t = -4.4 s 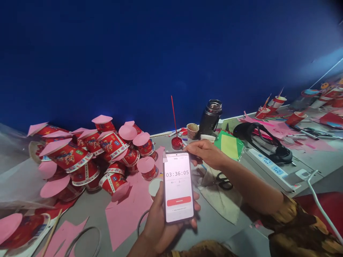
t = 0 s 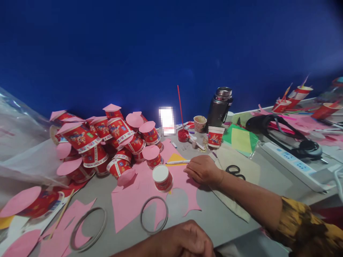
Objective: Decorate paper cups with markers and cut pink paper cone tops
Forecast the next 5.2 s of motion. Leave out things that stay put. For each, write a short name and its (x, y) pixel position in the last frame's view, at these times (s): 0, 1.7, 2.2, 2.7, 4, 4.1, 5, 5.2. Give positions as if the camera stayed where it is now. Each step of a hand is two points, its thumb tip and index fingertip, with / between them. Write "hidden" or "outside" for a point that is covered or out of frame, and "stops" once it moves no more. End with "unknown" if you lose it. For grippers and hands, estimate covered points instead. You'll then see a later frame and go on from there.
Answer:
white marker with blue end: (178, 162) (178, 162) (178, 162) (178, 162) (178, 162) (178, 162) (191, 147) (197, 142)
right hand: (183, 171)/(190, 173) (185, 173)/(188, 179) (184, 173)/(189, 179) (184, 173)/(190, 179) (191, 153)/(193, 155) (187, 159)/(188, 156) (196, 146)/(197, 145) (202, 143)/(206, 145)

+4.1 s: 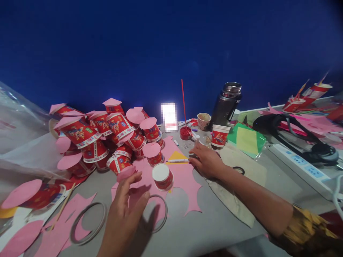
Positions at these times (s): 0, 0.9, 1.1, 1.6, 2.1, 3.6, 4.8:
red paper cup with white base: (162, 176) (163, 179) (156, 177) (162, 180) (163, 181) (179, 178) (176, 179)
white marker with blue end: (179, 161) (194, 146) (200, 142) (194, 146) (197, 148) (187, 158) (198, 169)
left hand: (145, 188)/(140, 176) (155, 173)/(155, 164) (142, 167)/(143, 166) (147, 171)/(160, 166) (148, 173)/(163, 164) (169, 197)/(169, 160) (170, 195)/(172, 163)
right hand: (189, 158)/(189, 155) (200, 145)/(200, 144) (206, 143)/(210, 144) (203, 144)/(198, 143) (199, 147)/(196, 145) (187, 207)/(178, 156) (191, 169)/(190, 171)

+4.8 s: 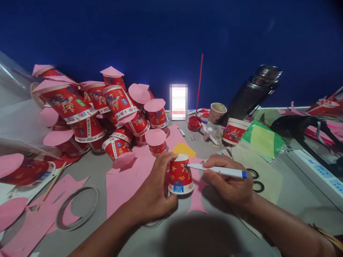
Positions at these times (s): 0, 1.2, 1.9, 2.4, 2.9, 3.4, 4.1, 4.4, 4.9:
white marker with blue end: (216, 170) (213, 174) (212, 174) (213, 176) (212, 176) (213, 175) (214, 177) (214, 176) (215, 173)
right hand: (204, 168)/(203, 170) (202, 170)/(198, 175) (202, 171)/(197, 175) (202, 174)/(196, 176) (201, 173)/(197, 177) (201, 173)/(197, 177) (203, 173)/(198, 176) stops

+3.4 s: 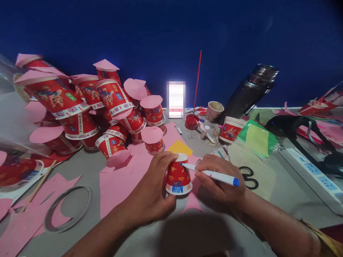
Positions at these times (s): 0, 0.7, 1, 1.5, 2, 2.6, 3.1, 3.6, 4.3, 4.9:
white marker with blue end: (210, 173) (212, 174) (211, 174) (212, 171) (212, 169) (212, 168) (212, 170) (214, 167) (211, 172) (208, 180)
left hand: (171, 188)/(181, 158) (170, 188)/(181, 157) (170, 187)/(181, 157) (167, 186)/(179, 156) (163, 188)/(176, 155) stops
right hand: (198, 170)/(194, 174) (200, 171)/(195, 174) (199, 170)/(196, 174) (200, 167)/(196, 172) (200, 166)/(197, 170) (201, 166)/(197, 169) (199, 168)/(196, 171) (202, 165)/(200, 169) (198, 169)/(197, 174) (195, 180)/(192, 183)

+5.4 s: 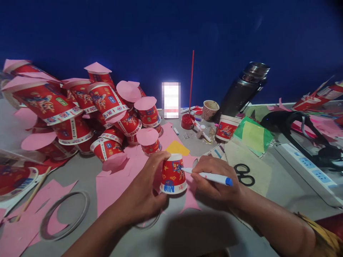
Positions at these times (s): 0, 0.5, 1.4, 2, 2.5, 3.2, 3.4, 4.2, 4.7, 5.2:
white marker with blue end: (206, 176) (206, 170) (208, 170) (207, 174) (207, 173) (208, 171) (210, 171) (210, 168) (209, 168) (212, 172)
right hand: (194, 172)/(193, 178) (194, 168)/(194, 175) (196, 167)/(194, 173) (193, 174)/(190, 178) (196, 170)/(193, 174) (196, 168)/(195, 172) (197, 167)/(196, 173) (197, 166)/(195, 170) (197, 166)/(196, 173) (198, 170)/(195, 175)

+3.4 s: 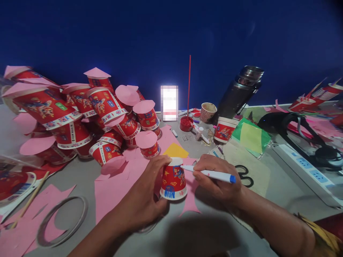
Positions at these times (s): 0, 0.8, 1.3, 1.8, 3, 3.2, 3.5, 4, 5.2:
white marker with blue end: (207, 173) (208, 170) (207, 170) (209, 174) (206, 178) (206, 180) (205, 180) (206, 180) (206, 177)
left hand: (163, 192)/(172, 160) (163, 193)/(171, 161) (159, 195)/(170, 160) (167, 193)/(174, 161) (171, 193)/(177, 164) (171, 193)/(176, 164) (170, 193)/(175, 163) (170, 192)/(175, 163) (167, 193)/(174, 162)
right hand: (195, 170)/(194, 175) (195, 168)/(193, 173) (195, 169)/(194, 175) (196, 172)/(193, 177) (194, 175)/(191, 180) (192, 178)/(191, 185) (192, 178)/(191, 185) (194, 178)/(192, 184) (194, 176)/(192, 180)

